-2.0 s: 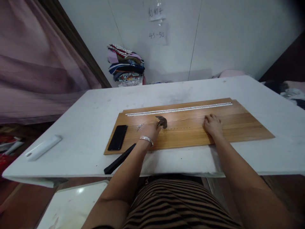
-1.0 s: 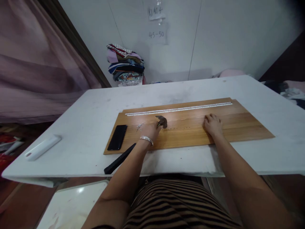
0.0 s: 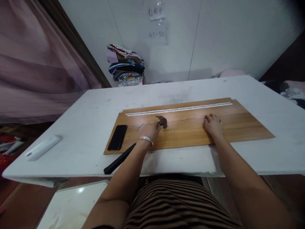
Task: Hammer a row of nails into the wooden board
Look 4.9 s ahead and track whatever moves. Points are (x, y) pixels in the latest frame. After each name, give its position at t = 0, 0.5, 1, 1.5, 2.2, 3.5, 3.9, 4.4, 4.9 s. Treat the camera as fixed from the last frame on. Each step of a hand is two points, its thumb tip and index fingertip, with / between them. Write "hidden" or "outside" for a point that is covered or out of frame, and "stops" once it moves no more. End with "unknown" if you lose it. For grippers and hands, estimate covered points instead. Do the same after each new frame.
claw hammer with yellow and black handle: (133, 146) (133, 146) (133, 146) (133, 146) (133, 147) (133, 146) (133, 146) (145, 142) (165, 132)
left hand: (160, 126)/(158, 127) (161, 127)/(159, 127) (160, 126)/(158, 127) (160, 126)/(158, 126) (160, 127)/(159, 127) (161, 127)/(159, 127) (160, 127)/(158, 127) (161, 121)/(160, 125) (167, 97)/(168, 105)
right hand: (206, 119)/(203, 119) (206, 118)/(203, 119) (206, 118)/(203, 119) (206, 119)/(203, 119) (206, 118)/(203, 119) (206, 119)/(203, 119) (206, 119)/(203, 119) (206, 119)/(203, 118) (172, 115)/(171, 109)

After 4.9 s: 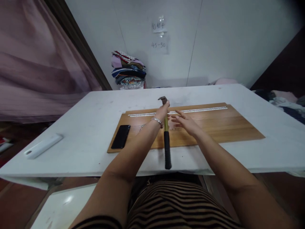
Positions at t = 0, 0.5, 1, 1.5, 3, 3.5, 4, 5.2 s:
claw hammer with yellow and black handle: (166, 132) (194, 136) (197, 143) (196, 146) (196, 145) (196, 145) hidden (196, 145)
left hand: (169, 99)/(170, 107) (165, 116)/(167, 117) (161, 126)/(161, 125) stops
right hand: (174, 116)/(172, 111) (178, 120)/(183, 119) (177, 130)/(175, 126) (177, 132)/(175, 128) (176, 131)/(174, 127) (174, 131)/(173, 127) unknown

